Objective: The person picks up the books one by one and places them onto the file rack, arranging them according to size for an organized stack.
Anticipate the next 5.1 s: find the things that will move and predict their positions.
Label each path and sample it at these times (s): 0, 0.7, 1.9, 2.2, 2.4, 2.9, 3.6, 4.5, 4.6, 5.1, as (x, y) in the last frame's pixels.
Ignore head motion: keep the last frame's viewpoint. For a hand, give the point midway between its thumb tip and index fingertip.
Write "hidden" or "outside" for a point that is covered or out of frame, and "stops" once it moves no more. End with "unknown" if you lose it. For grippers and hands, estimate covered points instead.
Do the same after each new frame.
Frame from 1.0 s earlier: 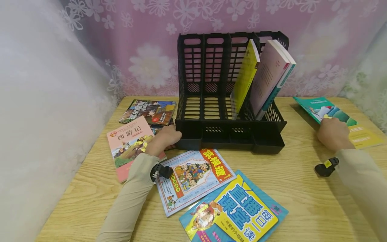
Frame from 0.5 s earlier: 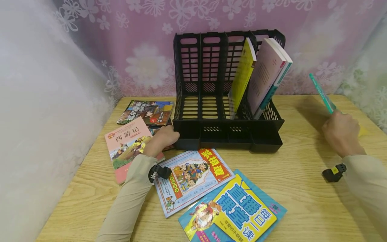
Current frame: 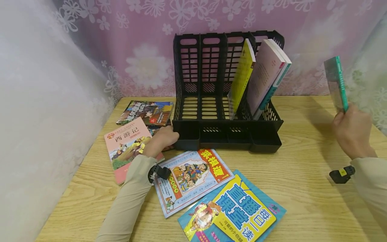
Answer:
teal and yellow book: (337, 91) (337, 86) (337, 66) (334, 65) (327, 66) (314, 69) (287, 68) (291, 58) (285, 61) (274, 69)
right hand: (348, 112) (349, 96) (349, 80) (347, 83) (341, 84) (324, 88) (297, 85) (303, 79) (296, 81) (282, 83)

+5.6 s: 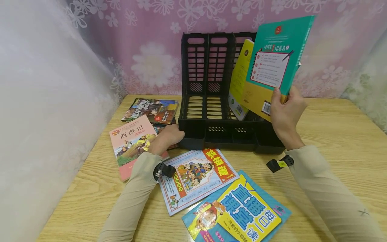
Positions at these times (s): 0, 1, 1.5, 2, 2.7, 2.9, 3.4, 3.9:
teal and yellow book: (273, 70) (263, 69) (261, 66) (249, 80) stops
right hand: (281, 83) (272, 80) (270, 74) (258, 85) (260, 80) (261, 81) (261, 82) (259, 85)

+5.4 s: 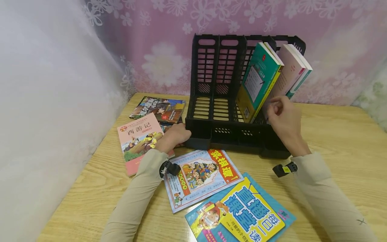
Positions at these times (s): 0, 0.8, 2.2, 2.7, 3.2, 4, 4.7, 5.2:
blue book with yellow title panel: (241, 215) (241, 215) (240, 215) (239, 212) (252, 210) (242, 141) (213, 104) (211, 71)
left hand: (190, 129) (192, 134) (257, 197) (262, 189) (270, 171) (237, 115) (199, 88) (198, 57)

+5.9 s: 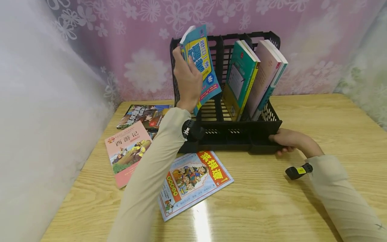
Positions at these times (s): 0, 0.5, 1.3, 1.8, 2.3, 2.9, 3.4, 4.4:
blue book with yellow title panel: (202, 70) (206, 70) (205, 66) (220, 78) (219, 86) (221, 88) (216, 81) (215, 77)
left hand: (194, 51) (202, 55) (209, 63) (224, 73) (224, 100) (224, 103) (219, 98) (216, 96)

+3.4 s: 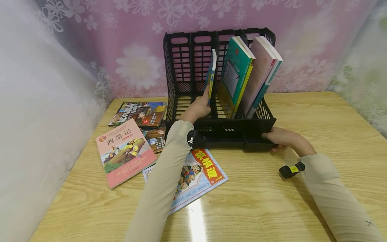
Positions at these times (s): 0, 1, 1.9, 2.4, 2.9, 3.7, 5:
blue book with yellow title panel: (211, 78) (209, 74) (201, 74) stops
pale blue cartoon book with red banner: (186, 176) (186, 176) (186, 176) (186, 176) (186, 176) hidden (204, 158)
left hand: (214, 96) (211, 94) (207, 89) (222, 96) (213, 158) unknown

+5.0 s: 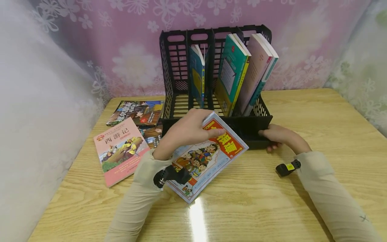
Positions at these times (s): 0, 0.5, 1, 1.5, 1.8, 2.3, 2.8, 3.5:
blue book with yellow title panel: (198, 75) (198, 75) (198, 75) (198, 75) (198, 75) (198, 75) (198, 75) (209, 71)
pale blue cartoon book with red banner: (201, 156) (169, 86) (172, 66) (185, 81) (191, 86) (192, 87) (191, 80) (204, 71)
left hand: (226, 130) (154, 74) (159, 71) (182, 79) (194, 83) (197, 93) (199, 87) (207, 81)

